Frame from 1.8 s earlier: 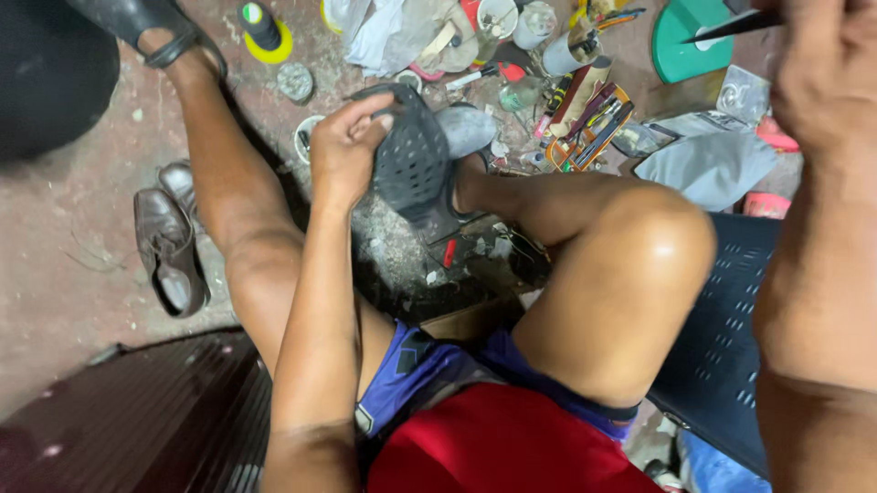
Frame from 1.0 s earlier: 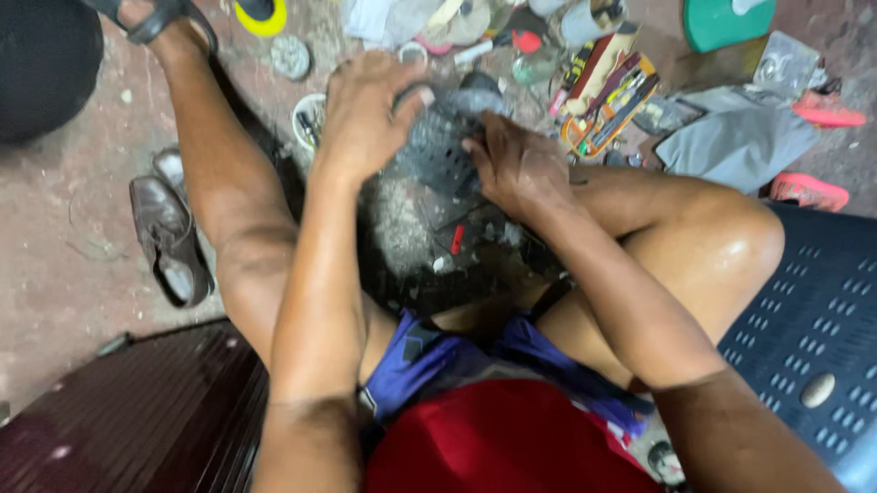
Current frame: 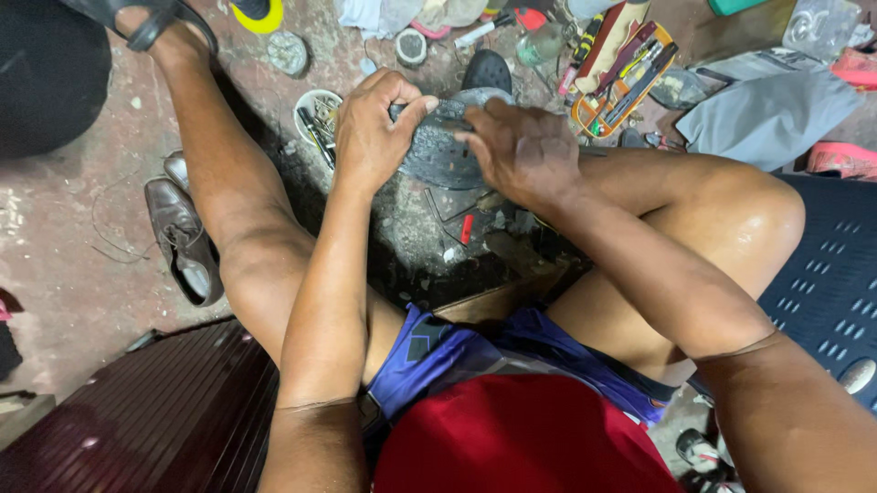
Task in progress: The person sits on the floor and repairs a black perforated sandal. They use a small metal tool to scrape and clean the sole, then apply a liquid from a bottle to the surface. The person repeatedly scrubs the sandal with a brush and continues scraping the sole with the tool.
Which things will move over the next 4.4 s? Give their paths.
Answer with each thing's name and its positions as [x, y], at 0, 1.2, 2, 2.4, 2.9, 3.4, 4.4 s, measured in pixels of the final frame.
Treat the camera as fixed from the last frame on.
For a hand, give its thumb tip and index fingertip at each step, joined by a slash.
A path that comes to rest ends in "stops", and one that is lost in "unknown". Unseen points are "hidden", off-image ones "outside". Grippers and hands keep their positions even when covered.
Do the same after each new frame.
black perforated sandal sole: [441, 142] [443, 145] [442, 155] [436, 138] [439, 151] [432, 159] [437, 131]
slim metal scraping tool: [462, 126] [468, 133] [472, 134] [458, 117] [459, 127] [452, 141] [460, 136]
right hand: [462, 135]/[470, 109] [470, 142]/[474, 117] [466, 151]/[477, 126] [457, 135]/[473, 103] [455, 147]/[471, 120] [453, 136]/[464, 109] [457, 151]/[473, 123]

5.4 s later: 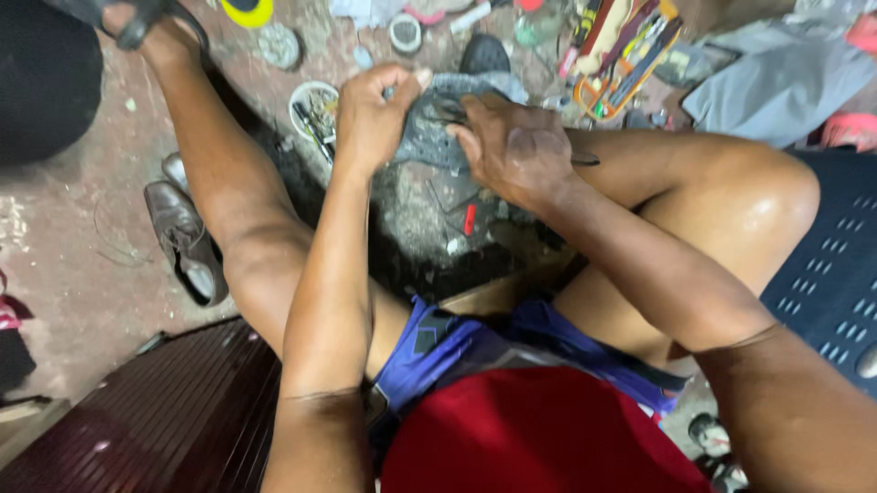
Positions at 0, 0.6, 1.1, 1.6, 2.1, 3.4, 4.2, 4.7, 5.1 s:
black perforated sandal sole: [433, 123] [438, 114] [425, 122] [441, 107] [445, 92] [432, 88] [428, 80] [429, 84] [434, 90]
slim metal scraping tool: [458, 118] [471, 111] [462, 111] [462, 109] [464, 101] [453, 111] [454, 118] [451, 105] [458, 113]
left hand: [424, 67]/[415, 82] [411, 63]/[402, 78] [397, 100]/[379, 105] [417, 74]/[402, 93] [413, 66]/[399, 85] [395, 68]/[408, 88] [387, 65]/[397, 86] [386, 65]/[405, 70] [388, 67]/[405, 72]

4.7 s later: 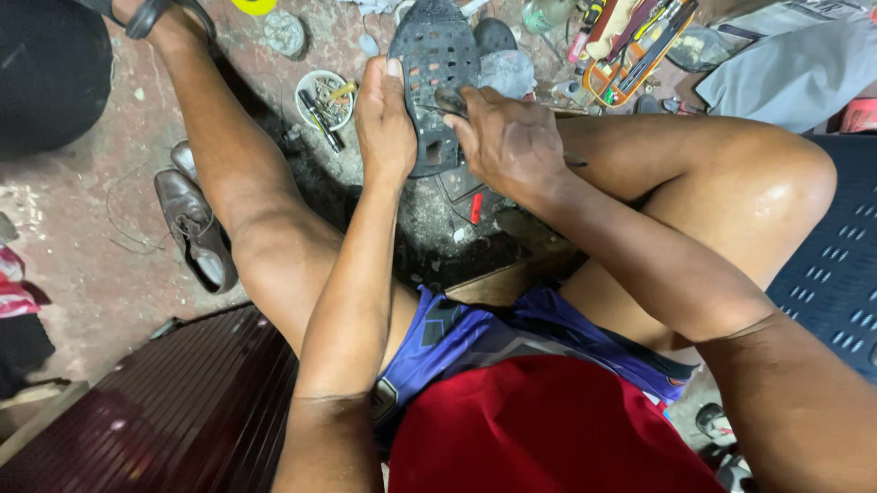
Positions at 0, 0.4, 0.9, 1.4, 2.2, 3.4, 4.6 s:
slim metal scraping tool: [456, 103] [463, 111] [459, 102] [459, 104] [463, 120] [457, 104] [470, 102]
left hand: [392, 63]/[411, 69] [394, 65]/[411, 71] [393, 63]/[411, 64] [392, 64]/[407, 65] [394, 68]/[408, 73] [396, 75]/[417, 73] [422, 74]/[416, 63]

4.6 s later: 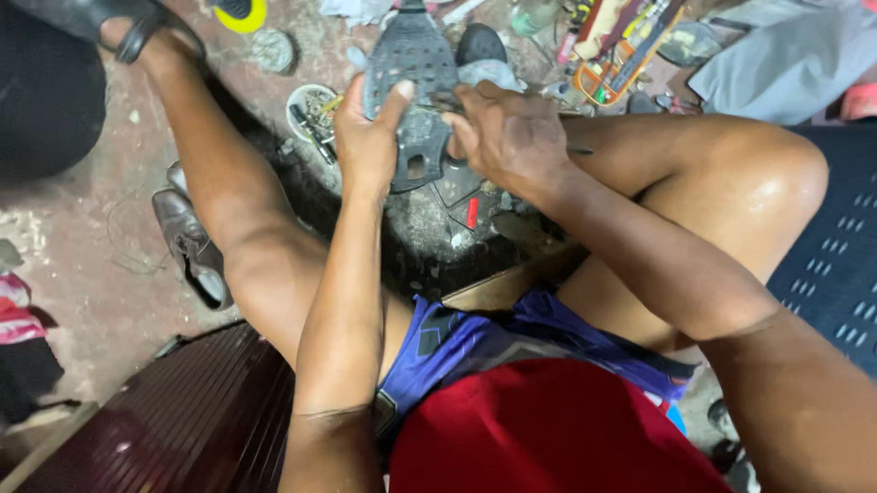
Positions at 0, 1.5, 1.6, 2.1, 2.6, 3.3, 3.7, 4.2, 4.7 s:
black perforated sandal sole: [415, 96] [404, 83] [403, 79] [397, 81] [393, 84] [378, 96] [374, 100] [380, 99] [398, 128]
slim metal scraping tool: [451, 101] [448, 95] [448, 108] [444, 104] [434, 103] [437, 93] [423, 107] [432, 96] [508, 70]
left hand: [401, 76]/[394, 65] [386, 71]/[381, 64] [383, 71]/[377, 64] [374, 67]/[373, 65] [357, 78]/[375, 75] [337, 86]/[350, 79] [335, 85]/[350, 76] [337, 75]/[302, 25] [411, 68]/[387, 76]
right hand: [449, 116]/[464, 80] [449, 121]/[466, 88] [449, 122]/[466, 91] [443, 133]/[460, 99] [431, 118]/[449, 86] [435, 116]/[452, 93] [429, 124]/[441, 91] [429, 120]/[447, 100] [486, 95]/[519, 87]

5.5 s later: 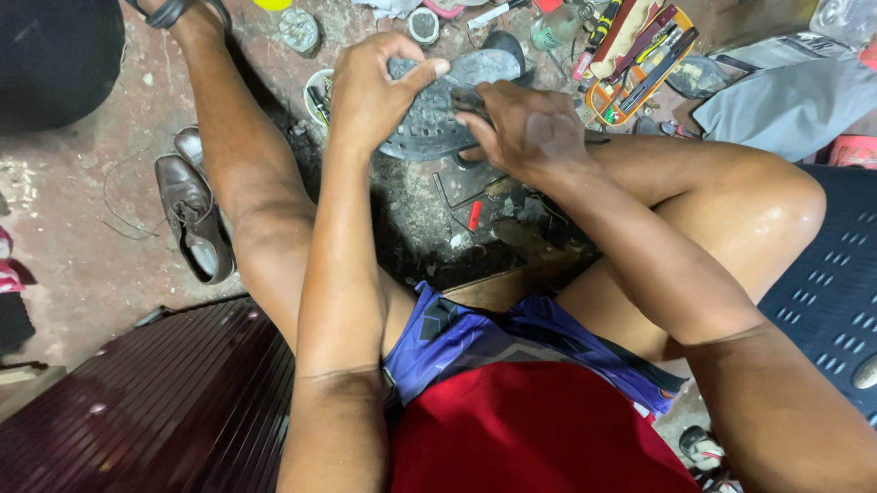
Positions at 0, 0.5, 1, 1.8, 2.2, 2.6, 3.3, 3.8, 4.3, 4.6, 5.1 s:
black perforated sandal sole: [436, 115] [446, 106] [456, 105] [460, 109] [464, 113] [458, 113] [465, 107] [462, 95] [457, 114] [460, 98] [457, 101]
right hand: [461, 123]/[482, 100] [460, 125]/[483, 97] [471, 122]/[484, 95] [478, 116]/[494, 92] [482, 115]/[490, 92] [479, 124]/[489, 96] [475, 123]/[487, 93] [479, 116]/[491, 87] [479, 120]/[489, 92] [474, 119]/[493, 91] [469, 111]/[482, 81]

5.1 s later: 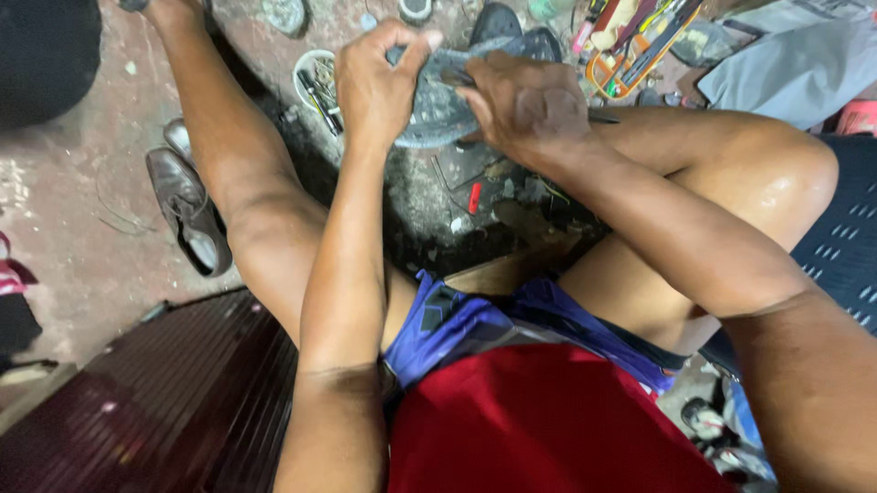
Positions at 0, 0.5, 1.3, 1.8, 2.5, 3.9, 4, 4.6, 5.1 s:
black perforated sandal sole: [449, 93] [448, 83] [448, 94] [453, 87] [442, 101] [449, 100] [447, 101] [450, 93] [455, 73]
slim metal scraping tool: [459, 79] [457, 83] [474, 84] [462, 115] [447, 85] [453, 90] [456, 98] [456, 97] [455, 116]
left hand: [431, 45]/[418, 52] [428, 45]/[413, 56] [421, 46]/[407, 56] [412, 44]/[399, 57] [426, 66]/[418, 68] [433, 64]/[423, 66] [432, 68]/[422, 68] [432, 59]/[420, 62] [413, 47]/[407, 45]
right hand: [463, 103]/[475, 71] [468, 105]/[482, 66] [475, 115]/[489, 83] [469, 131]/[475, 97] [451, 108]/[459, 77] [466, 116]/[473, 83] [470, 115]/[476, 80] [471, 125]/[481, 92] [465, 123]/[479, 97]

